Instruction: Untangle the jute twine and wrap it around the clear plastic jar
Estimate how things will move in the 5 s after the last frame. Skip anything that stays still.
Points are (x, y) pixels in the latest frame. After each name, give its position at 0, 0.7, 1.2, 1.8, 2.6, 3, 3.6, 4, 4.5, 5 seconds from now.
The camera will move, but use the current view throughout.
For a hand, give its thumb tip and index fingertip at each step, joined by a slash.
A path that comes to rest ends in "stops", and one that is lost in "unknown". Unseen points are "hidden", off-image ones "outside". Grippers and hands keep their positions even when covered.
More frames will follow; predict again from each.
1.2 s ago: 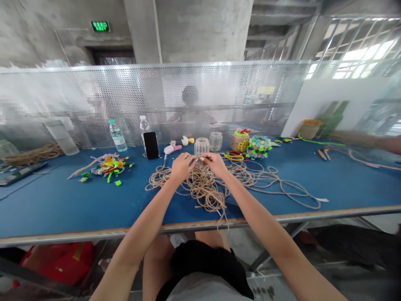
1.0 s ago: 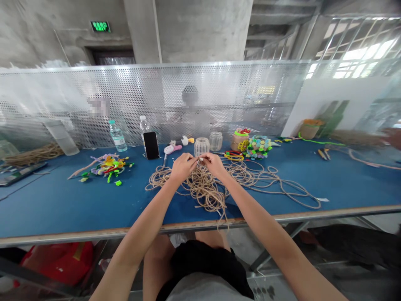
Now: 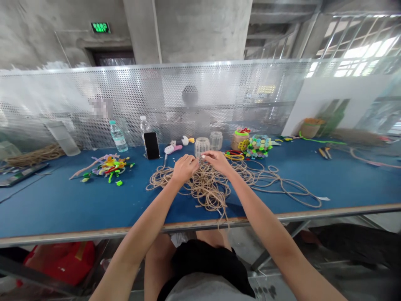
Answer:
left hand: (200, 163)/(197, 161) (195, 160)/(196, 163) (196, 160)/(198, 155) (199, 159)/(197, 158) (192, 153)/(193, 153) (190, 153)/(192, 152) (197, 158)/(198, 157) stops
right hand: (202, 156)/(201, 156) (208, 149)/(205, 149) (198, 159)/(197, 161) (201, 158)/(198, 159) (203, 150)/(199, 153) (209, 149)/(210, 146) (201, 157)/(200, 150) (201, 157)/(199, 156) stops

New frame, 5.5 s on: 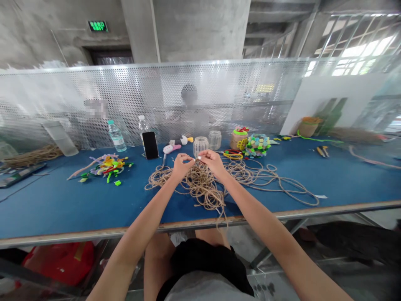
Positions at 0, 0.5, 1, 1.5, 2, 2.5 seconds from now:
left hand: (193, 157)/(191, 154) (192, 156)/(190, 153) (192, 156)/(190, 153) (194, 160)/(193, 159) (192, 155)/(191, 153) (196, 162)/(196, 161)

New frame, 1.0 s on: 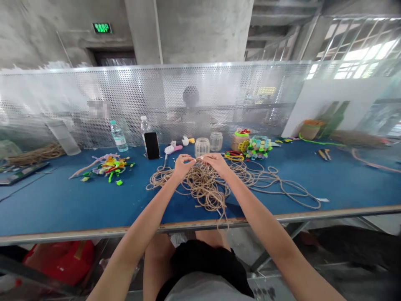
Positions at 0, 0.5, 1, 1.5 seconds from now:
left hand: (193, 157)/(191, 154) (195, 160)/(194, 160) (193, 155)/(192, 154) (197, 163)/(197, 162)

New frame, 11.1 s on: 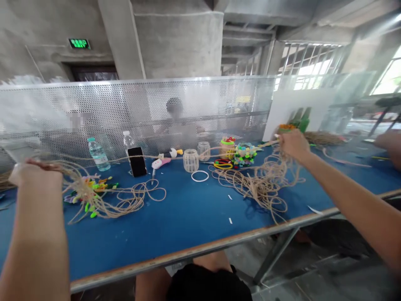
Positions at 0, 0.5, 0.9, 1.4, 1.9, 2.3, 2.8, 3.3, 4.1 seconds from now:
tangled jute twine: (263, 180) (251, 182) (268, 187) (294, 183) (288, 190) (283, 196) (264, 198) (262, 183) (244, 190)
right hand: (273, 142)/(276, 138) (267, 147)/(268, 150) unknown

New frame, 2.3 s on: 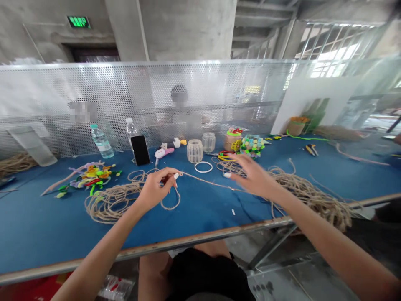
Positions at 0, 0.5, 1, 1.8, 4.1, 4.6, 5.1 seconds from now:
tangled jute twine: (301, 192) (274, 192) (270, 176) (251, 183) hidden (269, 173) (274, 175)
left hand: (177, 176)/(180, 175) (98, 159)/(104, 156) unknown
right hand: (229, 172)/(228, 156) (250, 172)/(253, 175) (257, 142)/(258, 141) (220, 163)/(221, 162) unknown

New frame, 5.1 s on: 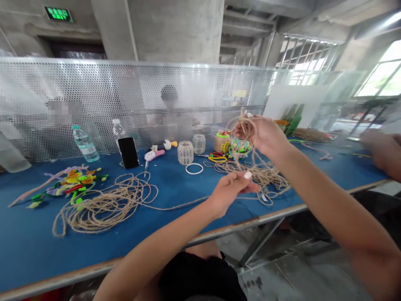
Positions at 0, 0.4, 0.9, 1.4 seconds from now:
tangled jute twine: (260, 174) (253, 176) (267, 177) (272, 178)
left hand: (249, 172)/(252, 177) (237, 164)/(241, 171) (46, 152)/(44, 150) (88, 147)/(81, 149)
right hand: (242, 119)/(243, 121) (235, 121)/(231, 124) unknown

